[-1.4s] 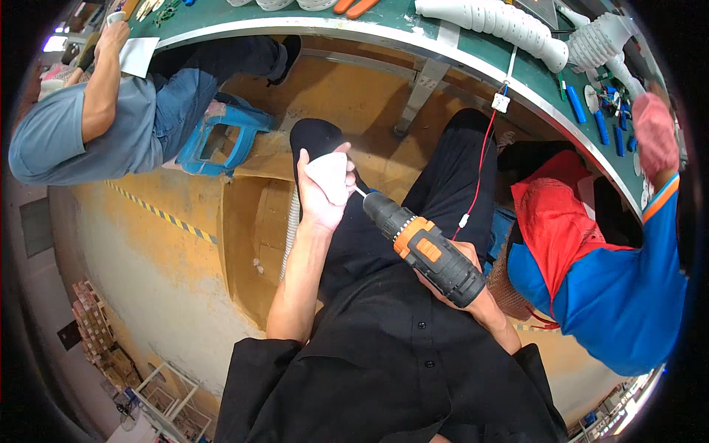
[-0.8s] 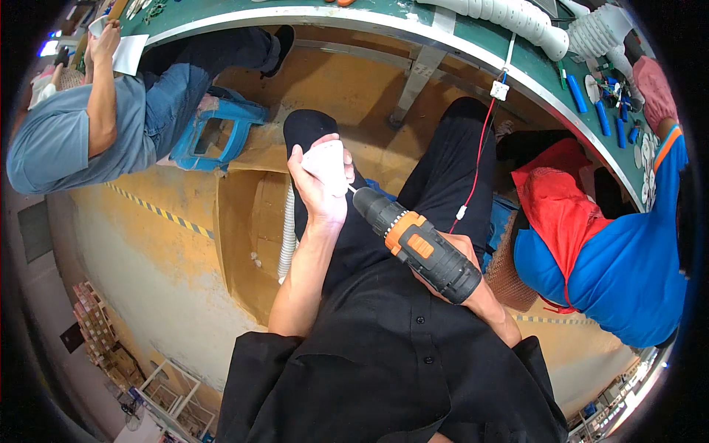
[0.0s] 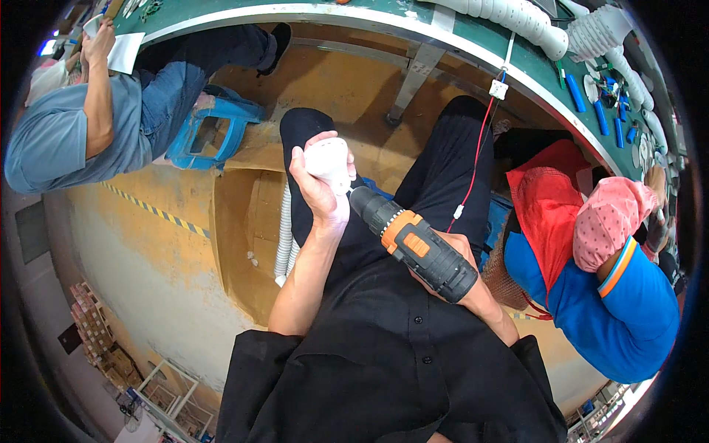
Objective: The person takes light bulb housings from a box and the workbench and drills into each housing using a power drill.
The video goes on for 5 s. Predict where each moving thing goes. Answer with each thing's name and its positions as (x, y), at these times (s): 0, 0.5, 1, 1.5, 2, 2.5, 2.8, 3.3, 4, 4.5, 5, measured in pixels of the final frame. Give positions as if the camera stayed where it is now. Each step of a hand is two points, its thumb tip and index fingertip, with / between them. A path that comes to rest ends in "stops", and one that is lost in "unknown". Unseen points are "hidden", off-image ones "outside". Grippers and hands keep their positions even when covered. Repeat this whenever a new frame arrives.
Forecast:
black and orange cordless drill: (415, 244) (417, 243) (417, 242) (416, 240) (404, 245) (395, 249) (395, 249) (406, 246) (411, 246) (411, 244) (413, 239)
left hand: (293, 149)/(335, 134) (290, 154)/(331, 135) (291, 155)/(331, 135) (290, 156)/(329, 136) (288, 158)/(324, 136) (281, 159)/(319, 135) (278, 158)/(319, 133) (288, 157)/(331, 136) (298, 156)/(343, 139) (294, 151)/(338, 135) (292, 145)/(336, 129)

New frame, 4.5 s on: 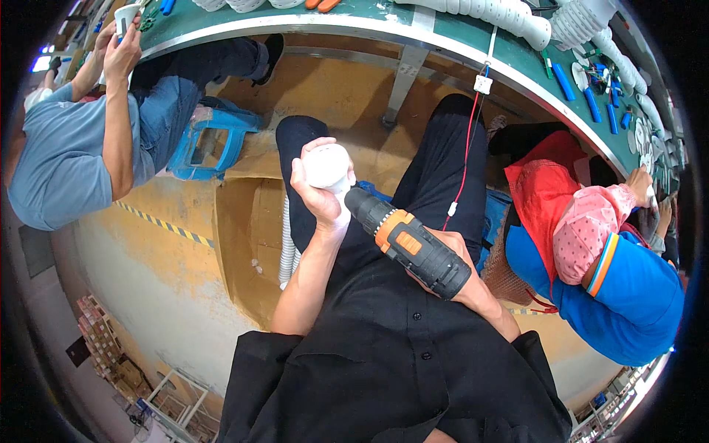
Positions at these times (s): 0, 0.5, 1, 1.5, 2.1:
white plastic light bulb housing: (328, 168) (325, 161) (326, 163) (307, 158) outside
left hand: (291, 159)/(332, 141) (289, 153)/(330, 136) (291, 155)/(330, 137) (273, 150)/(312, 131) outside

